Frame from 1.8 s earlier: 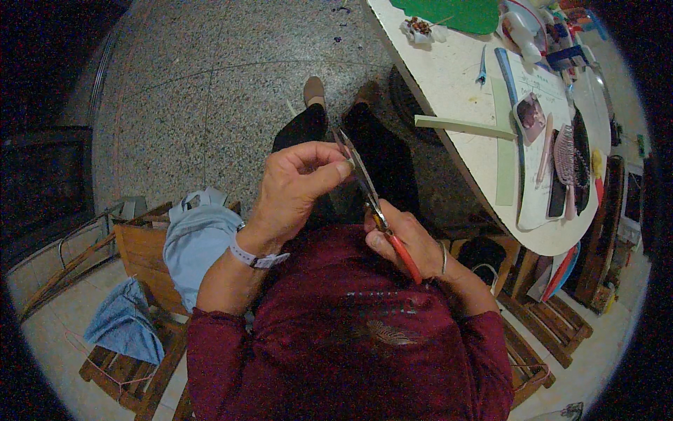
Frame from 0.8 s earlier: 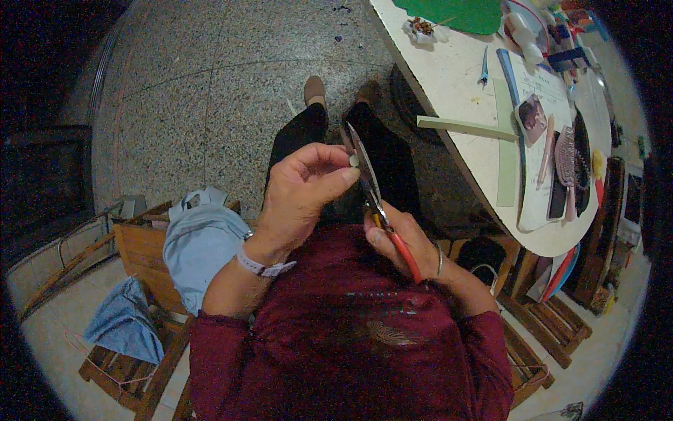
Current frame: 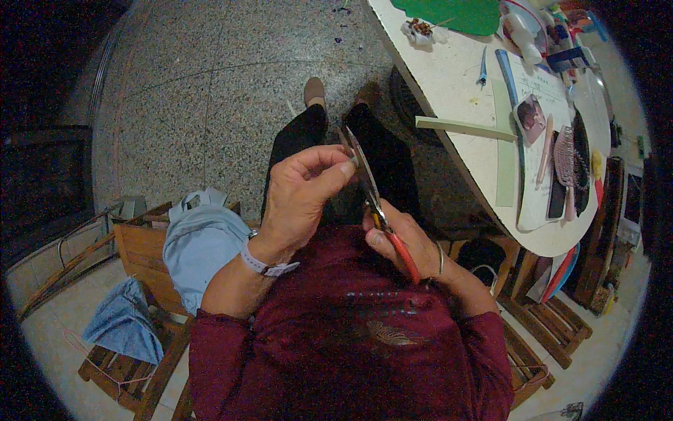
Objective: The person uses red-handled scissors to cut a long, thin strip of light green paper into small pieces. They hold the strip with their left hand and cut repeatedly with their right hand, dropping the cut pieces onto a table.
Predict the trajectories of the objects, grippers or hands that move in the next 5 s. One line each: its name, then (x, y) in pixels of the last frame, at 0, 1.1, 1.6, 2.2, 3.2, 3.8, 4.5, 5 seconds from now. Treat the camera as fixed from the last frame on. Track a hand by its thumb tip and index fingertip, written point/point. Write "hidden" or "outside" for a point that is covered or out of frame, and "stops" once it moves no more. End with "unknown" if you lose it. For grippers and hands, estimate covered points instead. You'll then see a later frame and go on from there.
small light green paper piece: (353, 161) (351, 165) (344, 168) stops
left hand: (345, 166)/(349, 160) (345, 168)/(347, 164) (335, 167)/(337, 168) stops

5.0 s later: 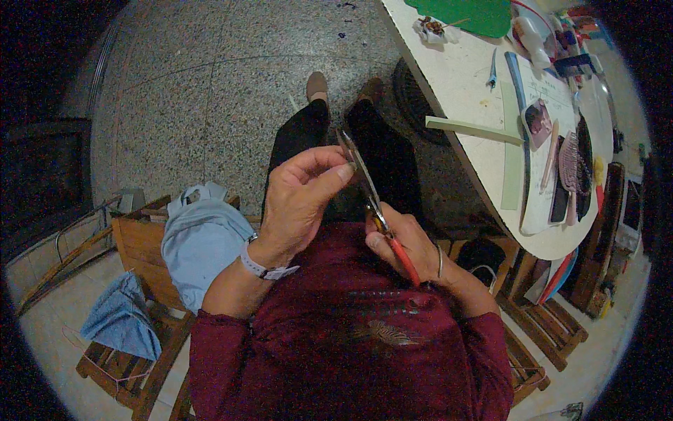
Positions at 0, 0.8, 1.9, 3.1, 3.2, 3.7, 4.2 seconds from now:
red-handled scissors: (376, 210) (375, 213) (378, 210) (425, 154) (424, 154) (410, 155) (382, 164)
small light green paper piece: (352, 166) (349, 170) (347, 173) (355, 189) (356, 189) (358, 193) (356, 202)
left hand: (343, 171)/(346, 164) (339, 173)/(342, 165) (337, 175)/(335, 180) (349, 193)/(347, 190) (349, 194)/(347, 191) (343, 192)/(351, 190) (345, 208)/(347, 200)
right hand: (362, 240)/(375, 227) (362, 245)/(374, 229) (367, 243)/(383, 230) (363, 195)/(380, 183) (363, 194)/(378, 182) (364, 195)/(381, 180) (368, 204)/(378, 190)

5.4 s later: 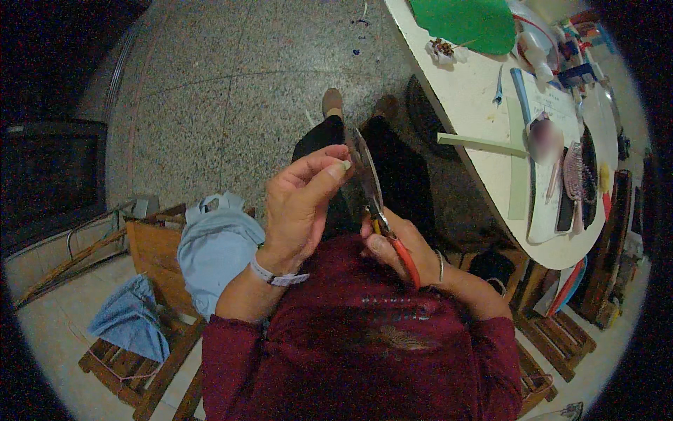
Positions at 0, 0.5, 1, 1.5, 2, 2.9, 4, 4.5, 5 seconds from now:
red-handled scissors: (376, 213) (377, 217) (377, 217) (377, 216) (376, 216) (414, 163) (392, 164) (363, 174) (396, 155)
small light green paper piece: (346, 164) (350, 167) (350, 166) (351, 167) (351, 167) (355, 179) (364, 200) (362, 209) (354, 179)
left hand: (337, 168)/(342, 162) (338, 170)/(342, 163) (338, 170)/(344, 165) (339, 170)/(344, 165) (338, 172)/(343, 165) (347, 182)/(349, 179) (355, 195)/(360, 193) (355, 211)/(356, 206) (347, 184)/(349, 180)
right hand: (363, 243)/(370, 236) (361, 245)/(372, 236) (362, 244)/(376, 233) (363, 244)/(376, 232) (362, 243)/(377, 232) (378, 200)/(388, 191) (370, 198)/(383, 188) (368, 205)/(382, 192) (366, 190)/(384, 180)

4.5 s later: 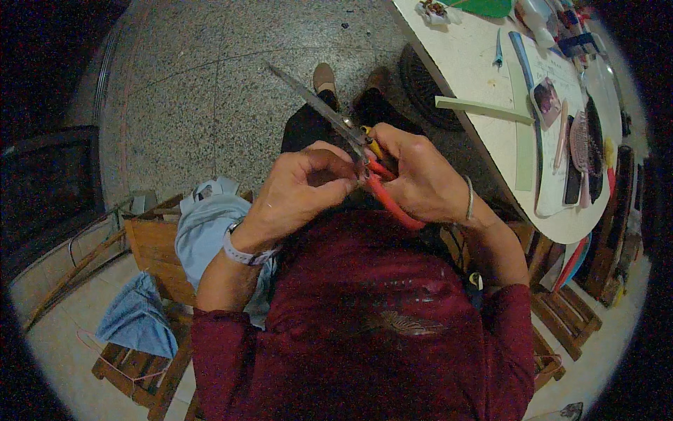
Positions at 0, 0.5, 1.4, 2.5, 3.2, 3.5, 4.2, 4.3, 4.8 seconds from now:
red-handled scissors: (356, 145) (390, 123) (372, 132) (363, 172) (356, 179) stops
small light green paper piece: (357, 183) (347, 152) (354, 168) (314, 120) (325, 122) stops
left hand: (349, 186)/(351, 181) (339, 157)/(341, 153) (344, 173)/(345, 168) (306, 126)/(309, 116) (314, 130)/(320, 123) (315, 130)/(322, 121) (314, 130)/(320, 121) (312, 131)/(319, 123) (314, 132)/(319, 128)
right hand: (364, 178)/(378, 164) (360, 163)/(379, 151) (361, 167)/(377, 152) (349, 198)/(351, 197) (340, 209)/(349, 201) (339, 208)/(349, 200) (339, 209)/(352, 202) (339, 208)/(351, 202) (347, 209)/(355, 200)

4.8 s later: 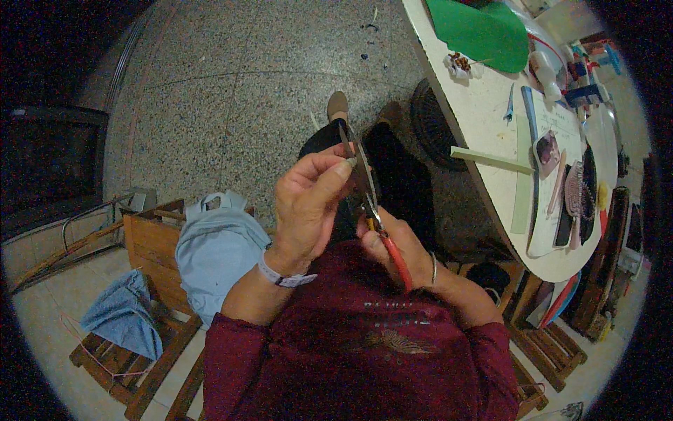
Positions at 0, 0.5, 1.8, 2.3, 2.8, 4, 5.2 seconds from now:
red-handled scissors: (372, 210) (375, 212) (375, 217) (375, 217) (374, 217) (371, 217) (430, 225)
small light green paper piece: (351, 161) (350, 166) (345, 173) (345, 173) (343, 174) (340, 176) (332, 75)
left hand: (341, 166)/(346, 163) (341, 168)/(345, 164) (337, 174)/(338, 171) (337, 175)/(337, 175) (335, 176)/(337, 176) (332, 176)/(332, 177) (327, 72)/(331, 72)
right hand: (359, 239)/(367, 231) (362, 242)/(373, 234) (364, 248)/(374, 236) (364, 249)/(376, 235) (363, 247)/(378, 237) (360, 247)/(378, 238) (424, 255)/(434, 234)

